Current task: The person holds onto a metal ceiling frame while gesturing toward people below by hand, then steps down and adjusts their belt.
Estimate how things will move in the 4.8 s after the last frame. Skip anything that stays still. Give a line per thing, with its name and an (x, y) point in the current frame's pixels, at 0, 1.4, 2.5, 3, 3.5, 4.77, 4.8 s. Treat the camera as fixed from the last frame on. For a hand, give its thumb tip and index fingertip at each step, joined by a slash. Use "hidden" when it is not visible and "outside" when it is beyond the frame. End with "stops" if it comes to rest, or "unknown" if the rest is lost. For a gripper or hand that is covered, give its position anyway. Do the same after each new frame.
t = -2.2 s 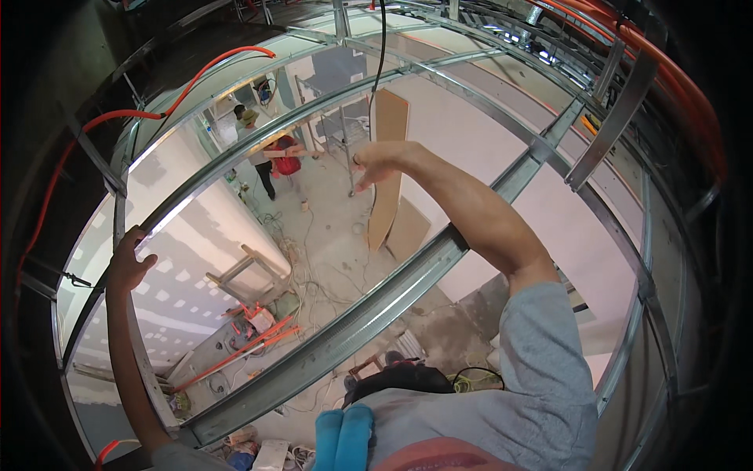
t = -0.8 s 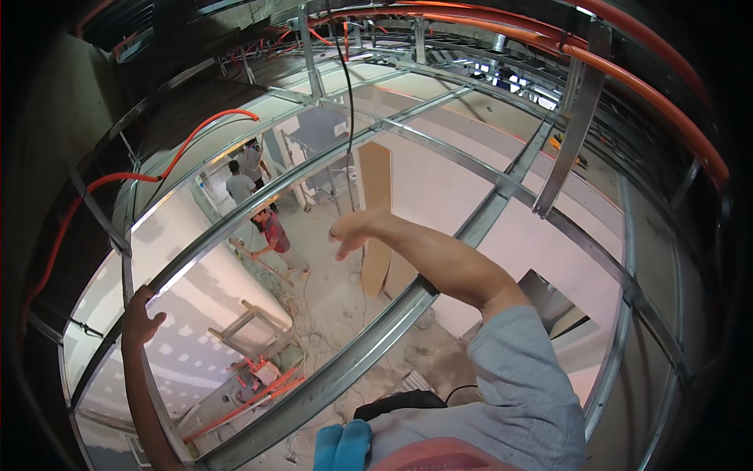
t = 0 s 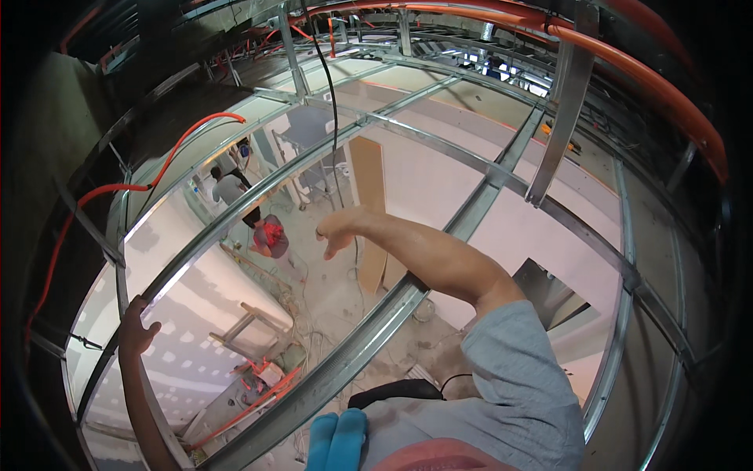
right hand: (332, 262)/(324, 239) (332, 259)/(329, 237) (336, 264)/(334, 245) stops

